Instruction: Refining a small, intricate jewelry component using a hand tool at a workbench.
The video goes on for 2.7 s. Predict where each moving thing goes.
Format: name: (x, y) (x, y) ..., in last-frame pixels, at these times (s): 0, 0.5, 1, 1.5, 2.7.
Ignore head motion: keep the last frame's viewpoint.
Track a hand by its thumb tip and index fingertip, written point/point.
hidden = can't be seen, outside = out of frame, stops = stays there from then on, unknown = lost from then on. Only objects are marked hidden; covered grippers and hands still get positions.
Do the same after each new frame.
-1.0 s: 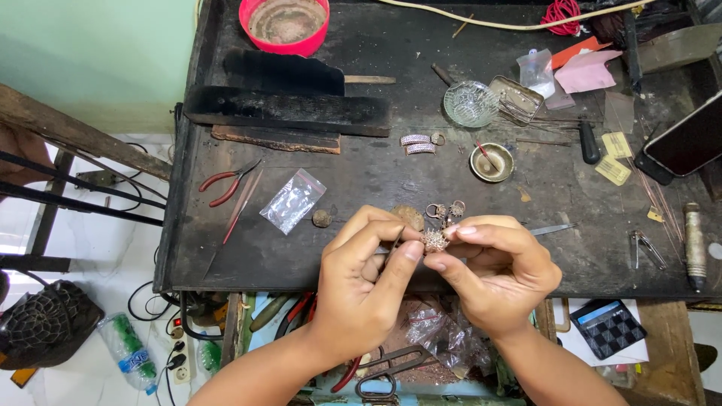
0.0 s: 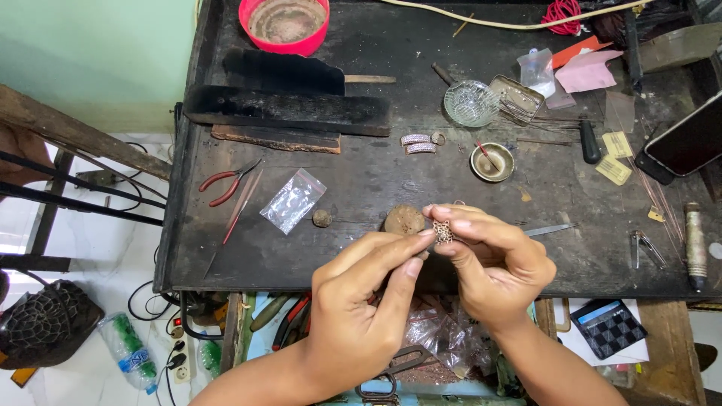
left hand: (413, 261)/(429, 235) (407, 261)/(425, 242) (404, 253)/(422, 234) (401, 250)/(417, 242) (406, 242)/(420, 232)
right hand: (442, 242)/(455, 228) (439, 244)/(453, 233) (438, 230)/(450, 224) (440, 225)/(447, 223) (439, 222)/(446, 217)

